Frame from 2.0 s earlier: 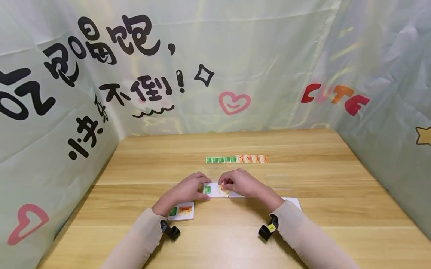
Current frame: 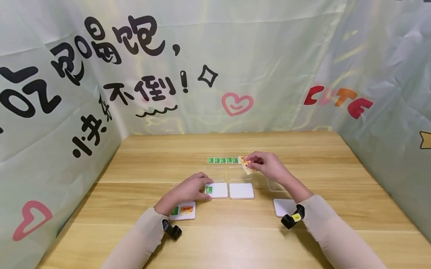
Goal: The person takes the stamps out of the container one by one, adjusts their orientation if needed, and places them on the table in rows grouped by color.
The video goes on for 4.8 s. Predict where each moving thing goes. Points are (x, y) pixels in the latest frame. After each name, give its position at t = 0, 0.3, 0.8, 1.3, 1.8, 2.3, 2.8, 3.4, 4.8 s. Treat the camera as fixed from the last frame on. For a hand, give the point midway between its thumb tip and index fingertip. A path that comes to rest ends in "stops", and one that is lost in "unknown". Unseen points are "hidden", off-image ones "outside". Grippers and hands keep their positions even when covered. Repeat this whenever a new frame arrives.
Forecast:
orange and cream stamp: (248, 168) (251, 167) (257, 164) (261, 162) (263, 160) (266, 159) (269, 159) (271, 159) (274, 161)
right hand: (251, 164) (254, 163) (260, 159) (265, 158) (267, 156) (270, 155) (273, 155) (276, 155) (279, 158)

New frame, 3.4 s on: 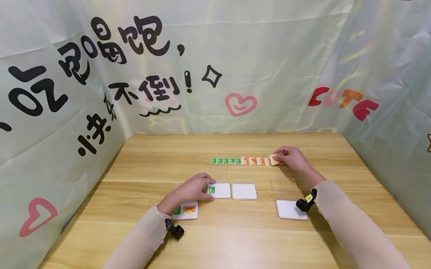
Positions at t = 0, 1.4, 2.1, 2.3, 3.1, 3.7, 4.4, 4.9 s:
right hand: (279, 156) (282, 159) (282, 159) (282, 159) (282, 158) (271, 160) (257, 169) (247, 178)

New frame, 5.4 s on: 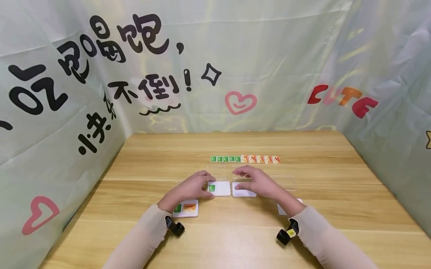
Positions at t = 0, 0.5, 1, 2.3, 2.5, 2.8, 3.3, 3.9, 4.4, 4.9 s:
right hand: (238, 180) (233, 184) (228, 187) (229, 190) unknown

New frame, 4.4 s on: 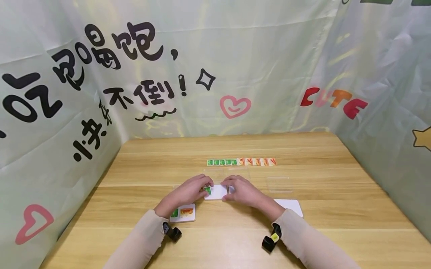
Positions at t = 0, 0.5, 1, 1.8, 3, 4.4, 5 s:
green stamp: (208, 191) (208, 187) (208, 186) (206, 182) (201, 171) (201, 163) (203, 162)
left hand: (215, 192) (215, 190) (215, 188) (211, 183) (207, 169) (206, 161) (207, 161)

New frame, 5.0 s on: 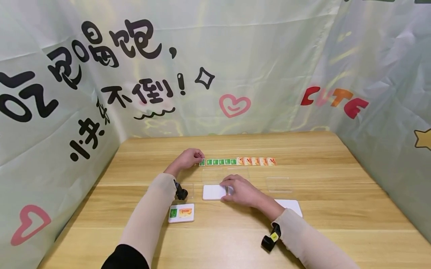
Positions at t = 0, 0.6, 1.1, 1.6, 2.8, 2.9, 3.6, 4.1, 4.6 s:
left hand: (206, 160) (207, 161) (207, 160) (208, 160) (205, 160) (204, 161) (195, 167) (190, 176) (187, 187)
right hand: (224, 194) (224, 193) (224, 194) (224, 193) (224, 193) (224, 193) (223, 190) (218, 189) (210, 191)

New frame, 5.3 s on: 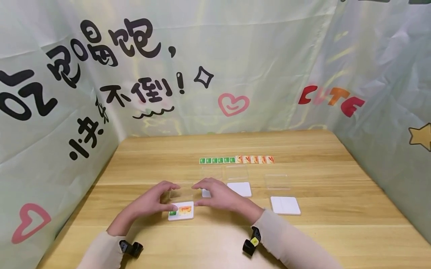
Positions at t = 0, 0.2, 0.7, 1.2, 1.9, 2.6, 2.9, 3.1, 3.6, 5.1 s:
orange and cream stamp: (185, 210) (185, 210) (185, 210) (185, 210) (185, 210) (185, 211) (185, 210) (185, 210) (186, 208) (195, 196)
left hand: (182, 199) (181, 203) (180, 206) (180, 209) (181, 211) stops
right hand: (196, 197) (193, 199) (188, 205) (186, 209) (184, 212) (185, 214) (186, 213) (186, 212) (185, 208) (194, 194)

